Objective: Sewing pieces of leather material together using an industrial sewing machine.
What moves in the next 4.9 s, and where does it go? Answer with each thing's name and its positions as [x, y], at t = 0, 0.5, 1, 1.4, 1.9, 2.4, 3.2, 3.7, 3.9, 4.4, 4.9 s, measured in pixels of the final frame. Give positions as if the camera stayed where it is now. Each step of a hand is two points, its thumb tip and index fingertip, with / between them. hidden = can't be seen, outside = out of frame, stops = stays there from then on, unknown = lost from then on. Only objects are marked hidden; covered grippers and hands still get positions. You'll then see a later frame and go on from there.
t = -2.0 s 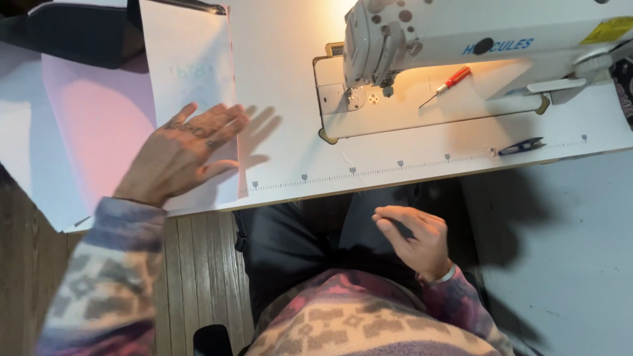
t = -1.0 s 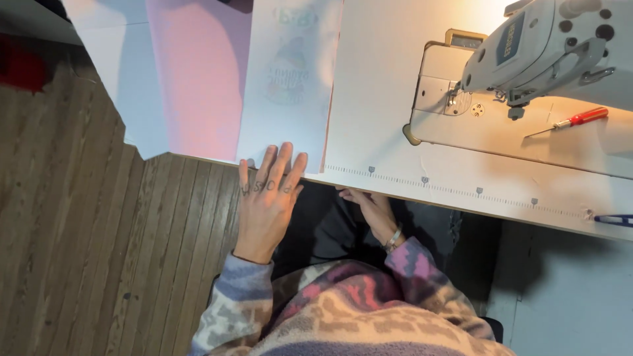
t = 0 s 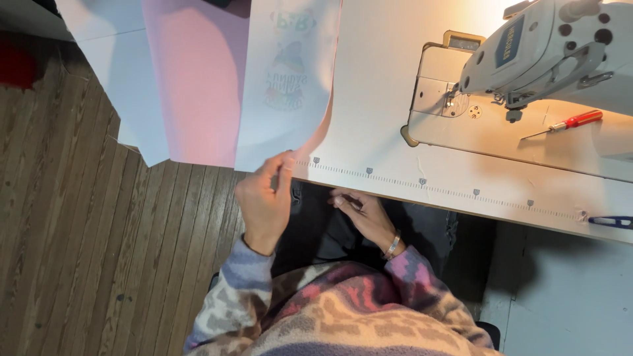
white printed leather piece: [287, 75] [281, 74] [277, 60] stops
metal slide plate: [428, 96] [428, 96] [428, 96] [427, 99] [420, 90] [405, 89] [406, 93] [401, 113] [402, 89] stops
left hand: [292, 161]/[291, 151] [299, 164]/[304, 142] [304, 162]/[318, 130] [405, 122]/[435, 99] [412, 102]/[419, 93] [414, 104]/[428, 90] [409, 111]/[425, 103] [400, 129]/[430, 109] [350, 260]/[379, 260] [348, 179]/[354, 170] [337, 154]/[342, 148]
right hand: [338, 201]/[333, 197] [346, 192]/[341, 189] [358, 183]/[359, 174] [356, 170]/[357, 160] [356, 182]/[358, 171] [347, 183]/[349, 171] [366, 193]/[363, 182] [377, 289]/[365, 264] [508, 214]/[505, 206] [517, 172]/[519, 174] [513, 169]/[520, 172]

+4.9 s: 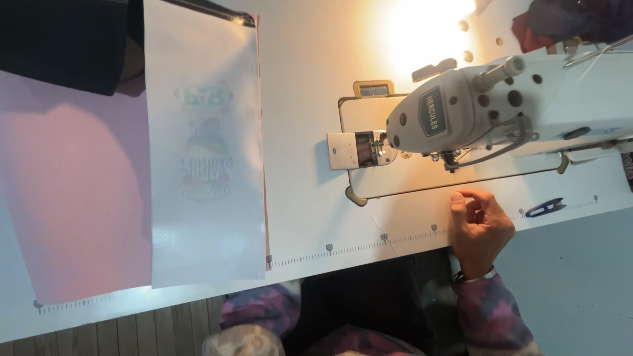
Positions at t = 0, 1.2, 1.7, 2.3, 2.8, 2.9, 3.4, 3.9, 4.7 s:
metal bobbin case with thread: hidden hidden hidden hidden hidden hidden [332, 296] [402, 321] [402, 317]
left hand: [290, 213]/[292, 204] [280, 207]/[283, 201] [277, 208]/[280, 204] [274, 207]/[277, 203] [294, 202]/[297, 198] [294, 210]/[297, 205] [324, 303]/[322, 294] [376, 322]/[378, 311] [396, 319]/[397, 322]
right hand: [456, 195]/[462, 195] [449, 197]/[456, 197] [453, 193]/[458, 194] [460, 195]/[465, 196] [459, 197]/[465, 198] [456, 200]/[461, 202] [381, 306]/[382, 291] [395, 329]/[400, 306] [391, 322]/[389, 301]

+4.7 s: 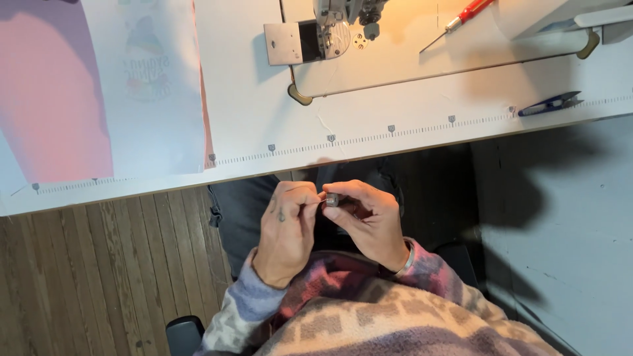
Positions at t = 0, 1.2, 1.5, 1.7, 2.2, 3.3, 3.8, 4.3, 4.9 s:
metal bobbin case with thread: [331, 200] [358, 193] [373, 172] [390, 165] [371, 178] [329, 169] [295, 199] hidden hidden
left hand: [319, 197]/[313, 195] [323, 198]/[328, 184] [275, 187]/[274, 182] [222, 196]/[219, 194] [193, 222]/[190, 203] [326, 200]/[331, 182] [292, 196]/[307, 195] [312, 161]/[316, 157] [332, 135]/[336, 132]
right hand: [328, 209]/[326, 188] [355, 204]/[355, 180] [370, 184]/[368, 161] [385, 173]/[385, 152] [365, 185]/[366, 159] [347, 164]/[318, 172] [296, 208]/[289, 186] [395, 118]/[397, 103] [392, 112]/[399, 94]

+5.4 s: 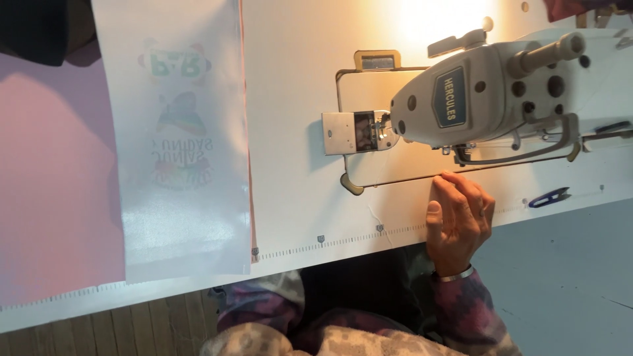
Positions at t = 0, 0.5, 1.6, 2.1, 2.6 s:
left hand: [313, 194]/[318, 192] [313, 208]/[318, 206] [323, 220]/[328, 217] [339, 263]/[344, 254] [329, 248]/[335, 214]

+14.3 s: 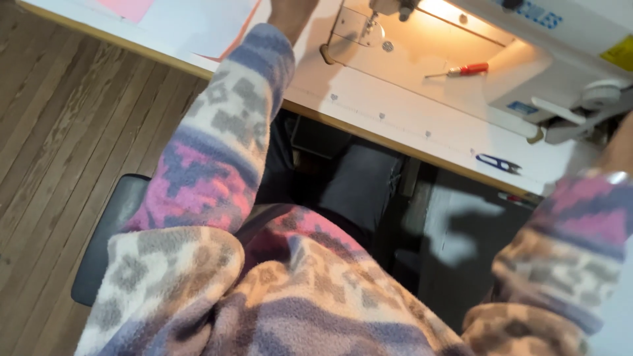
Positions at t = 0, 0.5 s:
red-handled screwdriver: [462, 70] [434, 40]

